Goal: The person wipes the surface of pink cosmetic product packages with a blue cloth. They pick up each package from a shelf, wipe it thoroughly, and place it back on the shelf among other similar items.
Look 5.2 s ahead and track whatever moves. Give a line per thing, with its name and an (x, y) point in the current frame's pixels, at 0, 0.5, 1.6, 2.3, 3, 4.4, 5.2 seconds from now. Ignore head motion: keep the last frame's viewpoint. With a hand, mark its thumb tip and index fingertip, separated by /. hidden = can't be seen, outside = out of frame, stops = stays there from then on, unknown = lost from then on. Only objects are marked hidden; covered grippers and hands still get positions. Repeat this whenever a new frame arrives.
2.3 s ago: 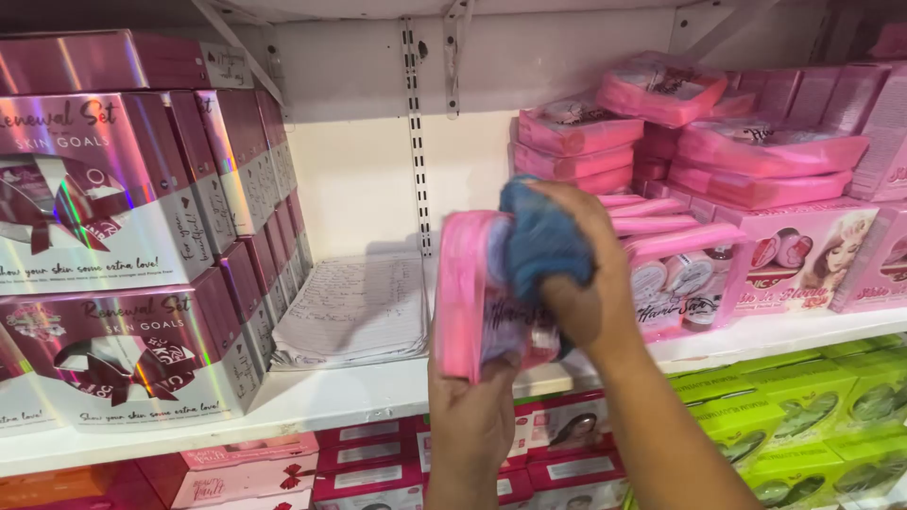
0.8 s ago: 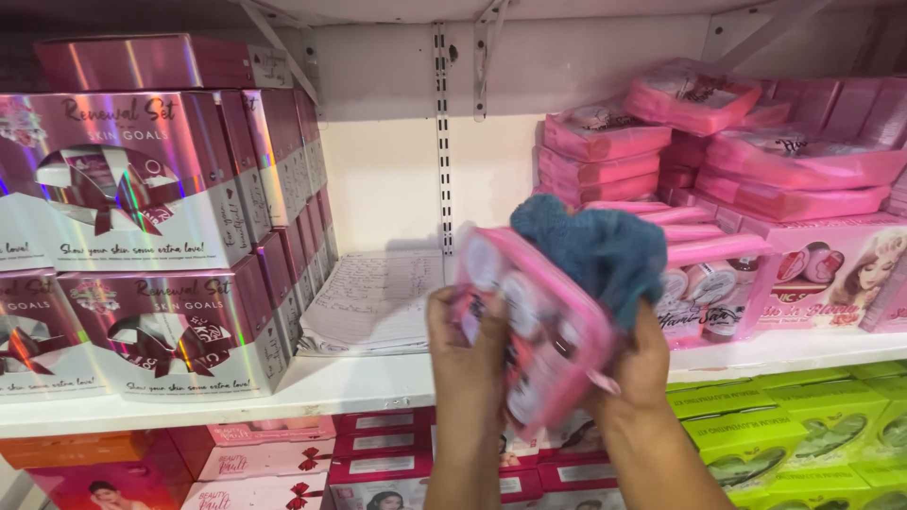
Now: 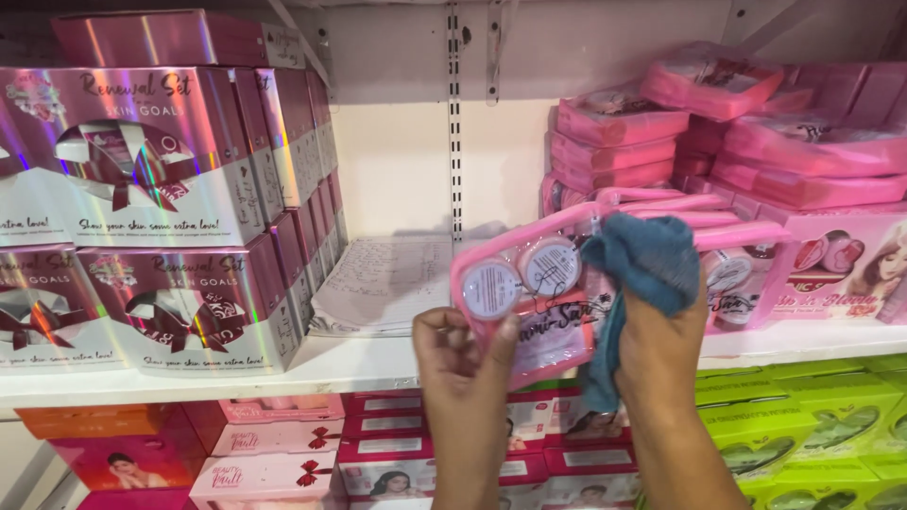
blue cloth: (638, 276) (542, 288) (515, 267) (515, 267) (515, 267) (515, 267) (529, 186)
pink cosmetic pouch: (536, 297) (447, 311) (320, 476) (362, 391) (353, 369) hidden hidden
left hand: (509, 326)/(470, 318) (424, 329)/(382, 321) (286, 464)/(256, 480) (351, 381)/(336, 380) (368, 383)/(368, 374) (406, 371)/(421, 331) (508, 258)/(490, 204)
right hand: (618, 267)/(640, 229) (538, 295)/(530, 262) outside/(390, 485) (394, 441)/(371, 407) (375, 375)/(379, 366) (529, 264)/(510, 246) (551, 212)/(583, 178)

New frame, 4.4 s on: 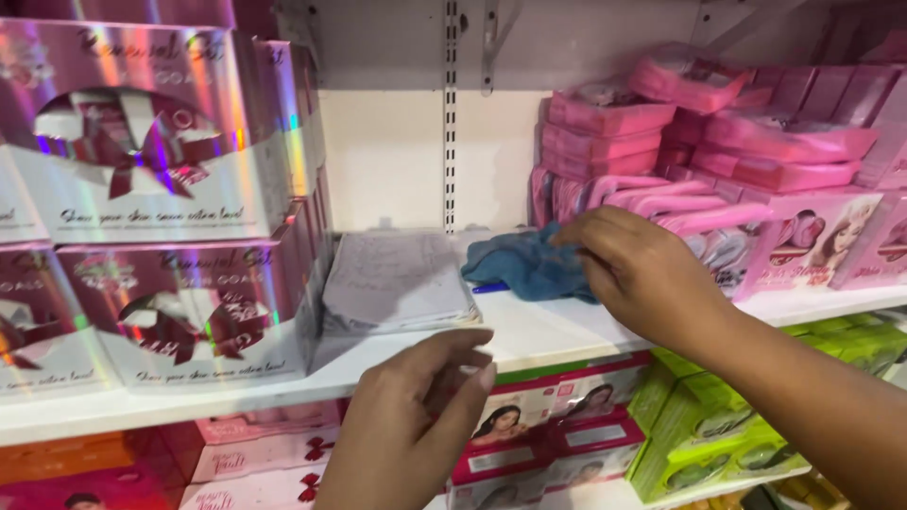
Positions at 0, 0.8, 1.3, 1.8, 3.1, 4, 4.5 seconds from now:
blue cloth: (527, 265) (578, 183) (806, 303) outside (767, 248) (774, 261) (738, 271)
pink cosmetic pouch: (723, 248) (723, 248) (723, 248) (723, 248) (674, 236) (702, 265) (618, 262)
left hand: (483, 377)/(484, 334) (555, 256)/(531, 202) (610, 318)/(585, 260) (674, 288)/(640, 213) (707, 280)/(680, 199) (723, 296)/(723, 221) (630, 245)/(614, 237)
right hand: (583, 261)/(564, 244) (598, 210)/(633, 176) (719, 359)/(699, 352) (733, 283)/(722, 273) (734, 256)/(741, 223) (768, 240)/(798, 209) (664, 307)/(700, 230)

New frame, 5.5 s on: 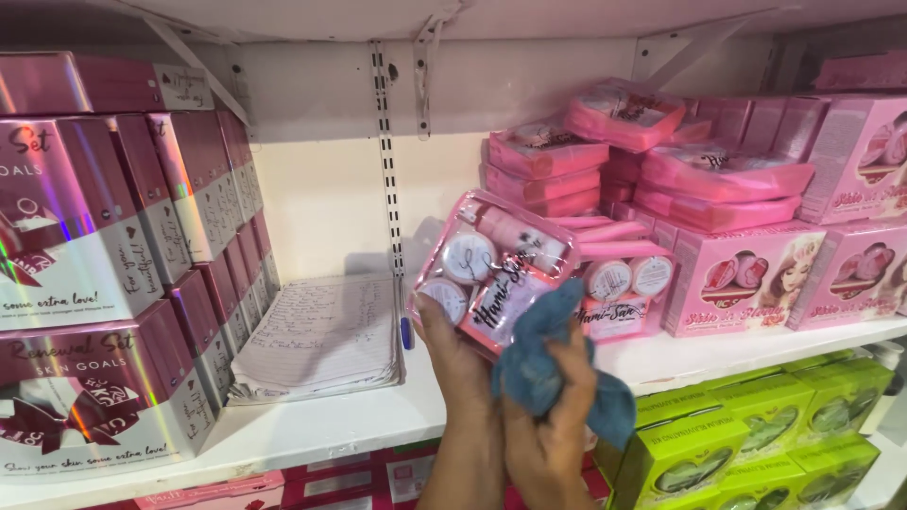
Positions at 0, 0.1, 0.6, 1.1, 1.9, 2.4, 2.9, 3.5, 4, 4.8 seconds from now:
blue cloth: (556, 361) (555, 362) (630, 276) (586, 286) (585, 289) (496, 326) (522, 368) (496, 301) stops
pink cosmetic pouch: (493, 276) (495, 271) (528, 287) (510, 304) (494, 325) (434, 362) (390, 329) (347, 419) outside (304, 462)
left hand: (418, 298)/(436, 268) (455, 289)/(440, 269) (490, 308)/(460, 278) (478, 304)/(428, 266) (477, 335)/(422, 266) (461, 382)/(403, 318) (375, 343)/(288, 317) (312, 416)/(237, 374) outside (302, 491)/(279, 446)
right hand: (508, 378)/(552, 343) (513, 367)/(552, 330) (659, 267)/(621, 231) (596, 266)/(543, 244) (597, 298)/(601, 232) (487, 353)/(453, 298) (466, 287)/(465, 237) (403, 464)/(427, 335) outside/(369, 496) (358, 493)/(344, 461)

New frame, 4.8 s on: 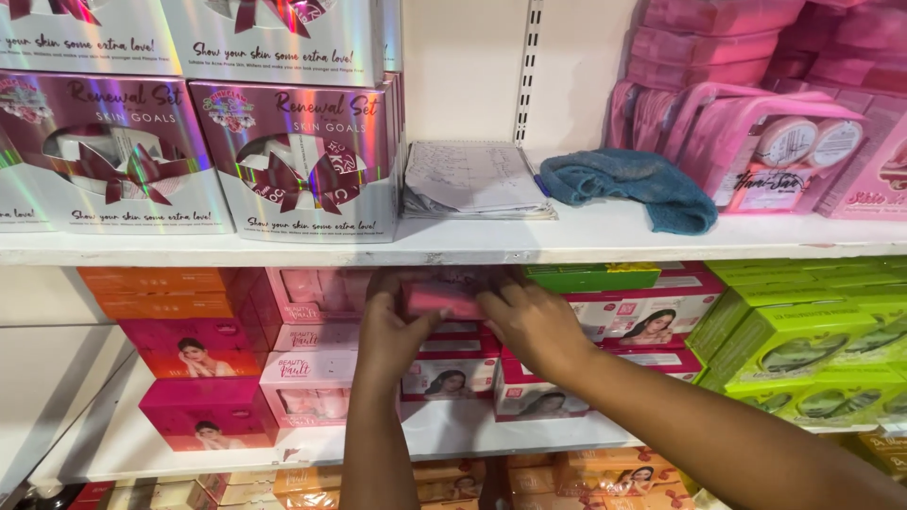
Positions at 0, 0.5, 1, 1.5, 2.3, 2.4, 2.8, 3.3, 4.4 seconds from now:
pink cosmetic pouch: (446, 295) (439, 303) (465, 325) (445, 283) (446, 277) (445, 276) (453, 284) (454, 266) hidden
pink cosmetic pouch: (787, 159) (787, 159) (787, 159) (787, 159) (787, 159) (787, 159) (787, 159) (787, 159) (752, 140)
left hand: (447, 315)/(427, 279) (454, 322)/(437, 308) (421, 316)/(438, 309) (449, 264)/(414, 254) (430, 264)/(435, 273) (430, 262)/(439, 272) (433, 267)/(438, 283) (516, 281)/(511, 281) (735, 191)/(701, 119)
right hand: (492, 325)/(483, 297) (474, 334)/(468, 302) (511, 313)/(500, 287) (479, 353)/(477, 295) (447, 279)/(449, 274) (446, 277)/(449, 268) (480, 309)/(476, 265) (575, 293)/(541, 253) (755, 172)/(794, 99)

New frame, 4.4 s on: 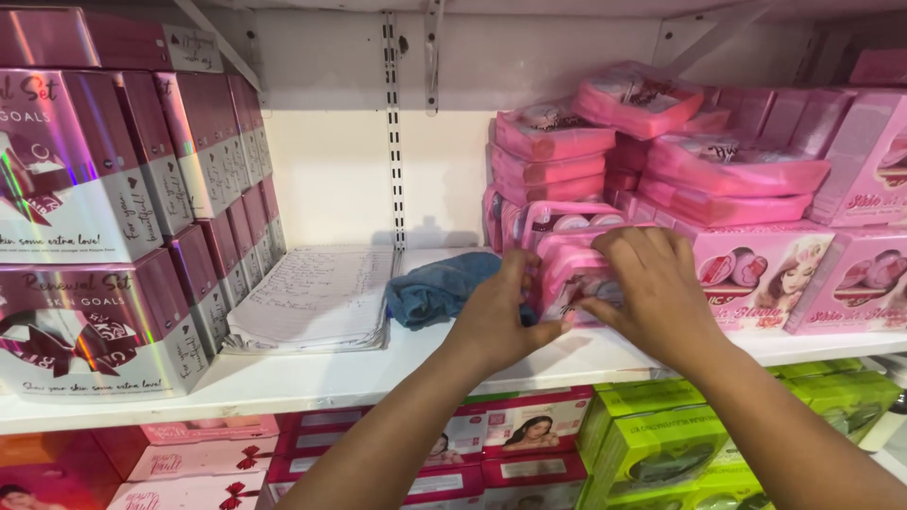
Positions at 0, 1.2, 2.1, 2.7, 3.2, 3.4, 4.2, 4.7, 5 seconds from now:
blue cloth: (442, 288) (452, 308) (627, 347) (556, 283) (471, 295) (510, 292) (447, 280) (497, 293) (473, 293)
pink cosmetic pouch: (584, 276) (400, 251) (417, 264) (482, 273) (446, 317) (481, 312) (416, 301) (443, 279) (463, 253)
left hand: (565, 330)/(534, 259) (376, 276)/(341, 244) (388, 270)/(363, 254) (464, 289)/(427, 255) (454, 316)/(434, 270) (475, 340)/(445, 273) (411, 328)/(358, 280) (414, 313)/(378, 278) (449, 314)/(409, 281)
right hand: (585, 310)/(602, 249) (470, 320)/(469, 287) (622, 302)/(630, 292) (522, 288)/(537, 248) (467, 280)/(465, 225) (526, 258)/(506, 214) (446, 309)/(436, 272) (517, 314)/(541, 273) (481, 318)/(497, 267)

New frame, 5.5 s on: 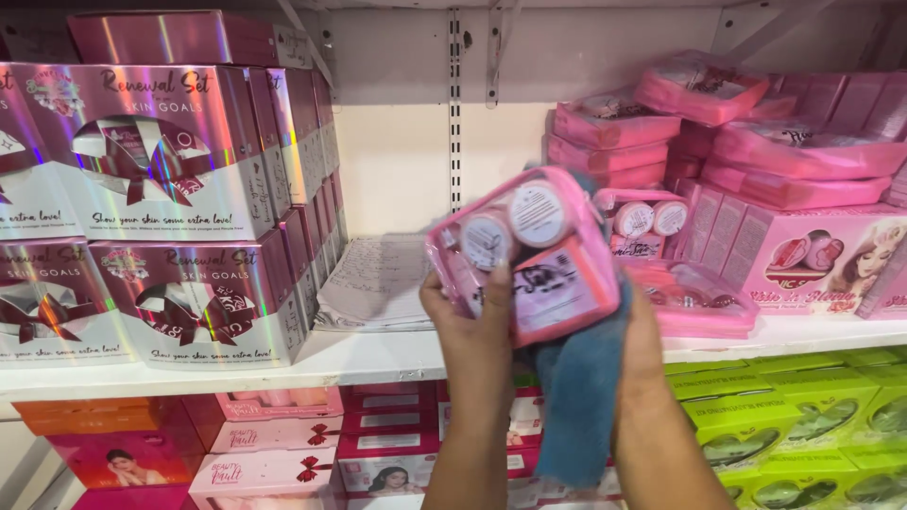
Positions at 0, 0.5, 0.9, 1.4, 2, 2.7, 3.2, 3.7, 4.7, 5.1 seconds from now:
blue cloth: (581, 368) (638, 191) (638, 277) (603, 281) (614, 345) (573, 323) (584, 317) stops
pink cosmetic pouch: (524, 259) (603, 325) (552, 299) (554, 331) (482, 269) (429, 301) (364, 438) (367, 452) (379, 404) (396, 382)
left hand: (499, 271)/(458, 259) (570, 311)/(534, 284) (527, 295)/(468, 271) (565, 335)/(518, 273) (459, 274)/(400, 265) (392, 287)/(358, 274) (314, 426)/(297, 400) (317, 469)/(311, 430) (352, 390)/(325, 373) (364, 364)/(343, 351)
right hand: (610, 252)/(561, 239) (674, 254)/(631, 241) (661, 283)/(633, 250) (594, 249)/(568, 227) (575, 309)/(555, 296) (539, 295)/(538, 262) outside/(414, 465) outside/(392, 461) (417, 403)/(415, 384) (422, 372)/(425, 365)

